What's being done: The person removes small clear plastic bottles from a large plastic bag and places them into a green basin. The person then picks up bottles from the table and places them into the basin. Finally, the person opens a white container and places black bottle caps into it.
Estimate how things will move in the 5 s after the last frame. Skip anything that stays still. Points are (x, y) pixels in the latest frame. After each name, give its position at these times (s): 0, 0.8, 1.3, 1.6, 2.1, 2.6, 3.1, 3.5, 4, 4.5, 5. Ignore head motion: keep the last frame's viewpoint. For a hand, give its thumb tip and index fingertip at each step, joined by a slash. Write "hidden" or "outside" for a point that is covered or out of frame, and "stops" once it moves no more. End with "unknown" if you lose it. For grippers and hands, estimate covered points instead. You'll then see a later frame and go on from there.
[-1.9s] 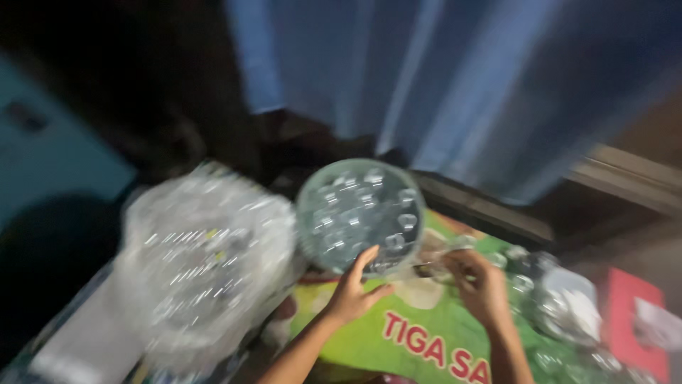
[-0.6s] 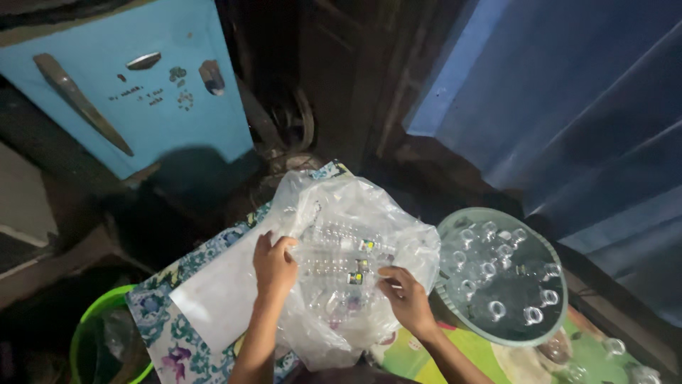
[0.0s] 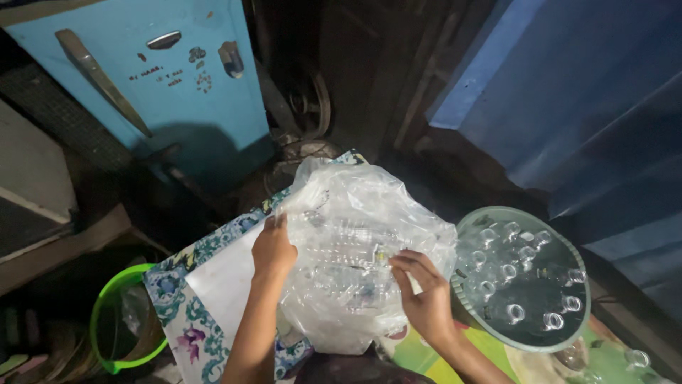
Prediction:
large clear plastic bag: (357, 256) (360, 260) (344, 243) (344, 243) (344, 243) (344, 243) (344, 243) (344, 243) (340, 244) (344, 254) (353, 241)
clear plastic bottle: hidden hidden hidden (593, 378) (593, 378) outside outside outside (486, 312) (468, 259) (408, 209)
left hand: (287, 246)/(284, 216) (292, 245)/(293, 220) (413, 304)/(422, 276) (464, 350)/(487, 321) outside outside outside (446, 316)/(446, 301) (388, 209)/(396, 195) (375, 183)/(377, 181) (394, 153)/(401, 154)
right hand: (396, 271)/(393, 261) (345, 305)/(338, 289) (430, 328)/(431, 311) (475, 352)/(484, 331) outside outside outside outside (535, 348)/(536, 335) (487, 291)/(489, 278) (430, 248)/(433, 231)

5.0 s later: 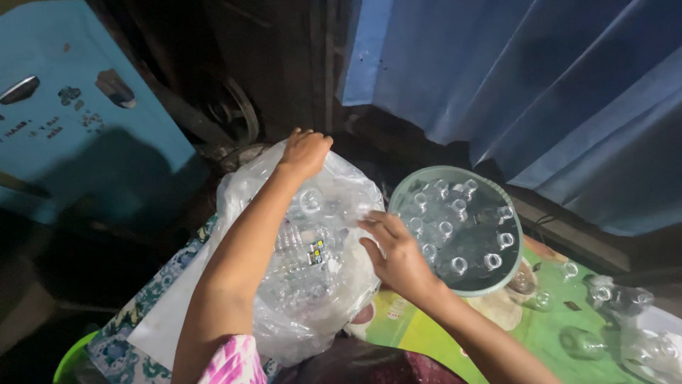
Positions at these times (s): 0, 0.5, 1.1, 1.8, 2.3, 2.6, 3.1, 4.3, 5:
large clear plastic bag: (304, 251) (302, 254) (296, 252) (313, 227) (313, 227) (313, 227) (313, 227) (313, 227) (322, 242)
clear plastic bottle: (602, 345) (602, 345) (602, 345) (602, 345) (602, 345) (602, 345) (608, 345) (494, 303) (379, 286)
left hand: (315, 151)/(324, 149) (319, 154)/(325, 154) (315, 169)/(323, 164) (435, 278)/(447, 253) outside/(541, 364) outside/(566, 380) outside (452, 315)/(443, 299) (286, 303)/(259, 271)
right hand: (364, 243)/(361, 225) (335, 224)/(331, 206) (345, 224)/(341, 200) (431, 313)/(428, 288) (590, 366)/(609, 351) (620, 365)/(639, 348) (610, 361)/(620, 349) (551, 331)/(546, 322) (421, 292)/(417, 277)

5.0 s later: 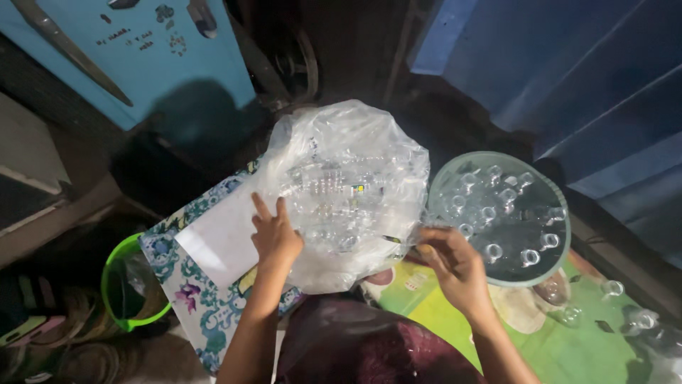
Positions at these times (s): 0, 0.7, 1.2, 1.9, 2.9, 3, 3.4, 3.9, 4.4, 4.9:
large clear plastic bag: (343, 194) (338, 196) (327, 200) (327, 196) (327, 173) stops
clear plastic bottle: (386, 239) (343, 205) (340, 180) (322, 154) hidden hidden hidden hidden hidden hidden
clear plastic bottle: outside outside outside outside outside outside outside outside outside (560, 375)
left hand: (297, 233)/(279, 198) (285, 213)/(275, 185) (286, 161)/(284, 158) (272, 156)/(275, 118) (445, 276)/(458, 254) (471, 305)/(484, 283) (542, 379)/(555, 358) outside/(564, 369) outside/(554, 367) outside/(528, 334)
right hand: (424, 250)/(424, 236) (376, 213)/(378, 199) (378, 198)/(383, 182) (335, 170)/(340, 151) (447, 267)/(452, 256) (476, 291)/(478, 280) outside outside outside outside/(603, 373)

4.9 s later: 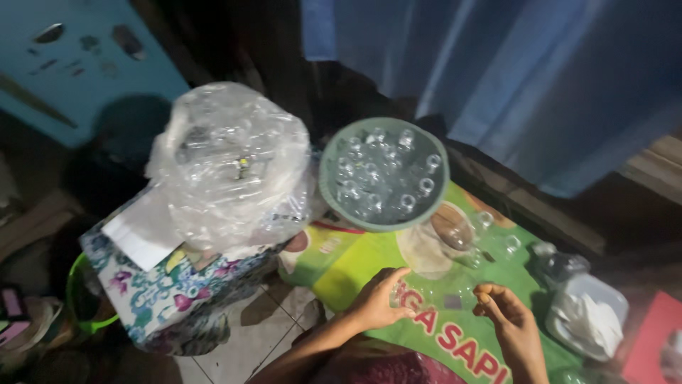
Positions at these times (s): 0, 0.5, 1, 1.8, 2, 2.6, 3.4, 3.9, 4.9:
large clear plastic bag: (229, 169) (229, 169) (280, 179) (286, 179) (287, 179) (268, 172) stops
clear plastic bottle: (437, 298) (394, 250) (301, 197) (215, 156) (223, 153) hidden hidden hidden hidden
clear plastic bottle: outside outside outside outside outside outside outside outside (539, 375)
left hand: (414, 315)/(409, 267) (281, 209)/(266, 186) (216, 209)/(192, 183) (201, 192)/(181, 165) (205, 190)/(184, 161) (204, 187)/(188, 166) (409, 280)/(417, 262) (477, 322)/(480, 305) (473, 329)/(480, 317)
right hand: (484, 298)/(478, 291) (447, 259)/(442, 255) (349, 200)/(347, 196) (229, 155)/(228, 137) (234, 154)/(235, 136) (268, 216)/(268, 197) (449, 303)/(462, 293) outside outside/(589, 370)

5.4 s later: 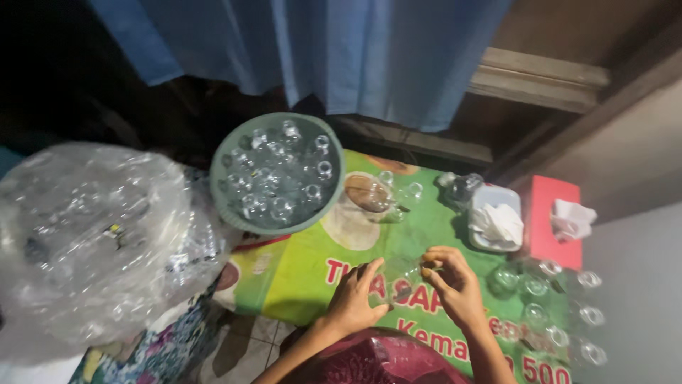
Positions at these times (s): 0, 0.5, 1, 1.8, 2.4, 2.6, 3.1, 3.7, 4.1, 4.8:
large clear plastic bag: (94, 245) (94, 245) (111, 222) (141, 229) (132, 235) (127, 235) (154, 219) stops
clear plastic bottle: (403, 277) (343, 278) (251, 214) (134, 225) (157, 224) (159, 220) hidden hidden hidden hidden
clear plastic bottle: (530, 334) (530, 334) (530, 334) (530, 334) (530, 334) (530, 334) (530, 334) (530, 334) (529, 330) (478, 270)
left hand: (388, 307)/(379, 257) (345, 306)/(330, 256) (223, 260)/(206, 231) (233, 257)/(237, 237) (224, 248)/(227, 233) (222, 260)/(220, 234) (275, 261)/(273, 236) (442, 301)/(455, 280) (464, 302)/(476, 282) (330, 228)/(325, 211)
right hand: (424, 272)/(426, 260) (369, 273)/(369, 250) (297, 206)/(300, 189) (151, 219)/(149, 193) (163, 229)/(159, 208) (163, 226)/(155, 196) (242, 238)/(245, 218) (535, 314)/(555, 309) (538, 326)/(548, 325) (501, 289)/(505, 284)

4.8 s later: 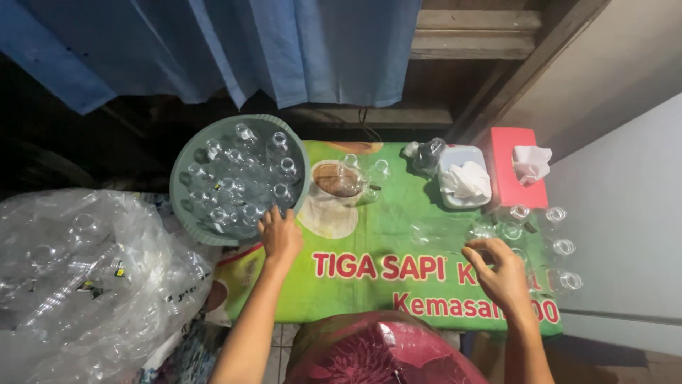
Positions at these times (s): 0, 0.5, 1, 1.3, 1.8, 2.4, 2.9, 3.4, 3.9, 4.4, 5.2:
green plastic basin: (241, 179) (241, 180) (243, 200) (245, 198) (235, 199) (242, 192) (240, 193) (240, 196) (238, 194) (249, 189) (238, 188)
clear plastic bottle: (448, 237) (372, 154) (269, 181) (263, 187) stops
clear plastic bottle: (345, 175) (345, 175) (345, 175) (345, 175) (332, 168) (334, 208) (324, 237) (324, 244) stops
clear plastic bottle: (375, 182) (375, 182) (375, 182) (375, 182) (375, 182) (375, 182) (375, 182) (364, 181) (318, 208) (334, 205) (334, 205)
left hand: (297, 228)/(289, 212) (286, 229)/(286, 224) (289, 250)/(291, 250) (288, 253)/(290, 248) (275, 256)/(279, 246) (279, 253)/(284, 241) (279, 249)/(284, 238) (281, 247)/(285, 237) (279, 247)/(284, 238) (297, 245)/(299, 238) (326, 244)/(320, 233)
right hand: (467, 253)/(471, 246) (386, 184)/(388, 175) (274, 186)/(272, 175) (261, 192)/(258, 184) (324, 164)/(325, 149) (346, 205)/(339, 199) (340, 242)/(324, 232) (372, 187)/(368, 177) (335, 213)/(330, 208) (361, 219)/(357, 212) (509, 218)/(510, 206)

